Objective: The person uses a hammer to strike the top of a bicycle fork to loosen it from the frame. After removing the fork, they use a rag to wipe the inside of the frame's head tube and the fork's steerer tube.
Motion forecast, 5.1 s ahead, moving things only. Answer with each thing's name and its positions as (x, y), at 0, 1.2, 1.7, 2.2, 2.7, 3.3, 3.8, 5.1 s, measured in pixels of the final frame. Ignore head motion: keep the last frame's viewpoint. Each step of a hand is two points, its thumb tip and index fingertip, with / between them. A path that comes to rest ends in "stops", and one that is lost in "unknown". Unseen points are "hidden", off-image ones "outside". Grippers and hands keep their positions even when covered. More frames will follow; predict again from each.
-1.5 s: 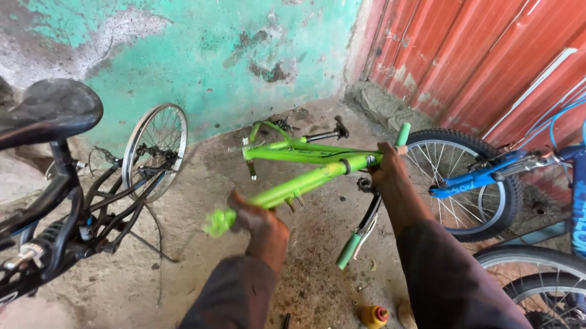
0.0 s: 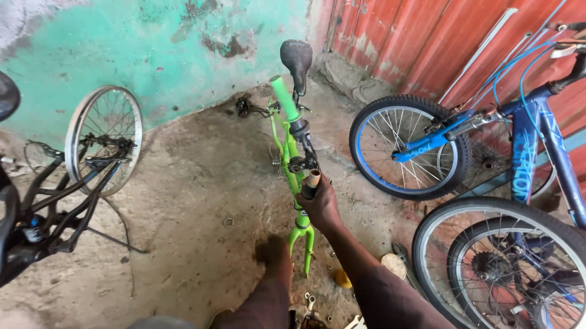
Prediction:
green bicycle frame with fork and saddle: (293, 169) (279, 157) (284, 159) (280, 161) (283, 161) (291, 164) (289, 159) (292, 168)
handlebar with green grips: (304, 142) (288, 148) (336, 229) (310, 276) (300, 277) stops
left hand: (280, 244)/(278, 241) (291, 179)/(292, 176) (302, 187)/(303, 178) (278, 184)/(281, 179) (287, 192)/(282, 182) (297, 194)/(287, 187) (301, 195)/(290, 179) (307, 187)/(301, 178)
right hand: (299, 196)/(307, 180) (282, 151)/(284, 147) (316, 255)/(326, 219) (297, 301)/(291, 294) (302, 223)/(305, 202) (280, 211)/(288, 194) (303, 194)/(306, 182) (328, 216)/(324, 217)

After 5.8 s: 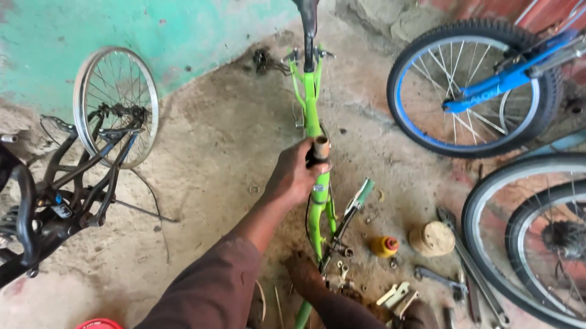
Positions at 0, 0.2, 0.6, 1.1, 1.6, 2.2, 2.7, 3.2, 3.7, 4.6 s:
green bicycle frame with fork and saddle: (312, 123) (311, 123) (307, 131) (318, 131) (321, 131) (320, 126) (320, 126) (331, 125) (329, 124) (328, 133)
small dark-handled screwdriver: hidden hidden hidden (347, 188) (352, 189) (346, 187) (346, 180) (360, 173) (356, 184) (386, 269)
left hand: (322, 170)/(325, 149) (323, 169)/(326, 151) (334, 171)/(331, 154) (337, 172)/(335, 155) (338, 171)/(335, 154) (337, 169)/(336, 152) (338, 167)/(336, 150) (358, 162)/(356, 144) (359, 161)/(355, 143) (347, 162)/(352, 143)
right hand: (292, 269)/(291, 263) (293, 272)/(294, 267) (356, 248)/(357, 243) (358, 194)/(347, 202) (358, 196)/(352, 203) (345, 193)/(337, 203) (348, 194)/(345, 195) (357, 177)/(344, 179) (362, 176)/(353, 178) (381, 270)/(379, 273)

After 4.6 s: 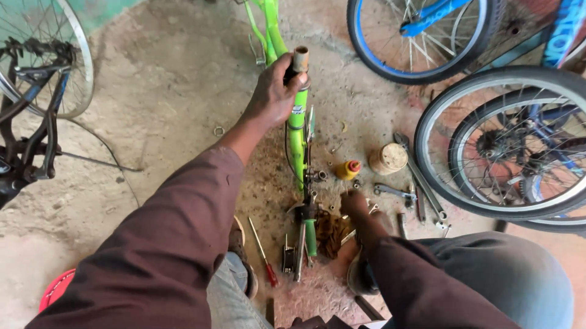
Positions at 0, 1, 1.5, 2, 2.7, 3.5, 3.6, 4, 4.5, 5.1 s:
green bicycle frame with fork and saddle: (277, 44) (275, 35) (263, 32) (268, 32) (273, 32) (267, 35) (269, 40) (269, 34) (260, 40) (257, 42)
claw hammer: (300, 247) (300, 247) (321, 218) (342, 189) (357, 111) (359, 130) (357, 145) (338, 149) (336, 123) (343, 128)
left hand: (302, 77)/(305, 54) (315, 68)/(309, 52) (313, 57)/(318, 55) (332, 64)/(328, 61) (331, 51)/(334, 58) (330, 58)/(327, 67) (328, 59)/(316, 70) (308, 66)/(301, 67) (325, 66)/(313, 73) (323, 63)/(314, 72)

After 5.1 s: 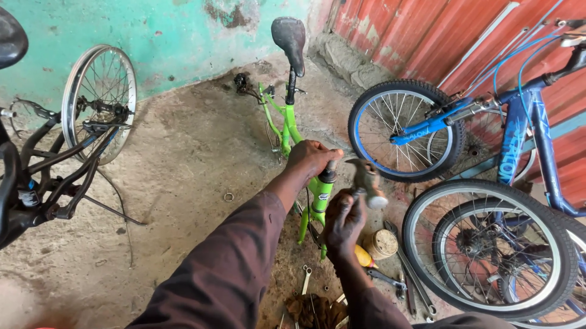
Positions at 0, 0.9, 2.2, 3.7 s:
claw hammer: (357, 199) (341, 213) (335, 210) (373, 217)
left hand: (340, 155)/(331, 160) (317, 151)/(312, 156) (312, 156)/(312, 155) (307, 118)/(301, 125)
right hand: (349, 196)/(331, 206) (358, 201)/(341, 198) (344, 190)/(326, 196) (376, 191)/(361, 198)

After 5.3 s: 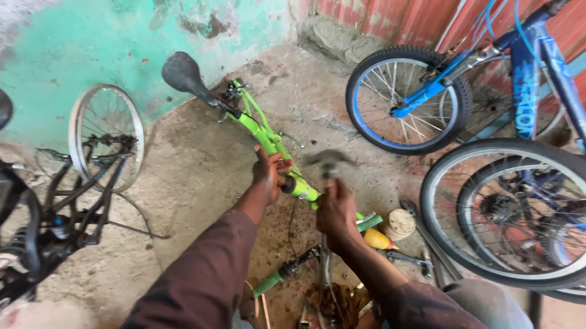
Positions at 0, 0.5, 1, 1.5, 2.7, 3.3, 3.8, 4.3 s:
green bicycle frame with fork and saddle: (270, 146) (277, 151) (274, 157) (269, 166) (274, 169) (272, 170) (277, 175) (282, 177)
claw hammer: (329, 196) (330, 189) (328, 207) (319, 227) (306, 226) (305, 206) (309, 227) (330, 259)
left hand: (253, 145)/(281, 153) (260, 149)/(281, 159) (235, 189)/(249, 181) (237, 187)/(261, 192) (235, 208)/(257, 189) (236, 207)/(259, 192) (241, 213)/(264, 203) (245, 219)/(270, 207)
right hand: (323, 185)/(318, 183) (324, 182)/(317, 180) (325, 188)/(316, 194) (308, 208)/(305, 215) (306, 212)/(312, 206) (299, 203)/(300, 202) (298, 221)/(303, 220) (328, 252)/(329, 265)

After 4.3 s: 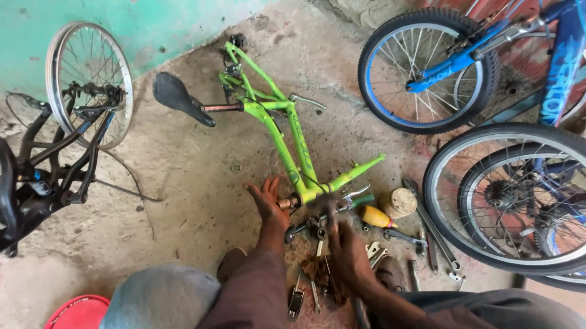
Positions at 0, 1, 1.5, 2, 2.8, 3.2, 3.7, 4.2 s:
green bicycle frame with fork and saddle: (287, 144) (288, 148) (280, 113) (286, 94) (300, 94) (297, 97) (288, 87) (295, 94)
claw hammer: (336, 233) (343, 272) (275, 260) stops
left hand: (245, 186)/(270, 175) (245, 192)/(279, 182) (236, 100)/(254, 98) (265, 30)/(272, 47) (320, 130)/(323, 111) (336, 133)/(333, 121) (311, 121)/(301, 117) (316, 131)/(312, 120)
right hand: (332, 225)/(332, 238) (344, 252)/(348, 258) (297, 192)/(335, 152) (292, 147)/(304, 138) (297, 166)/(302, 166) (299, 172)/(302, 165) (329, 146)/(331, 132) (293, 146)/(312, 139)

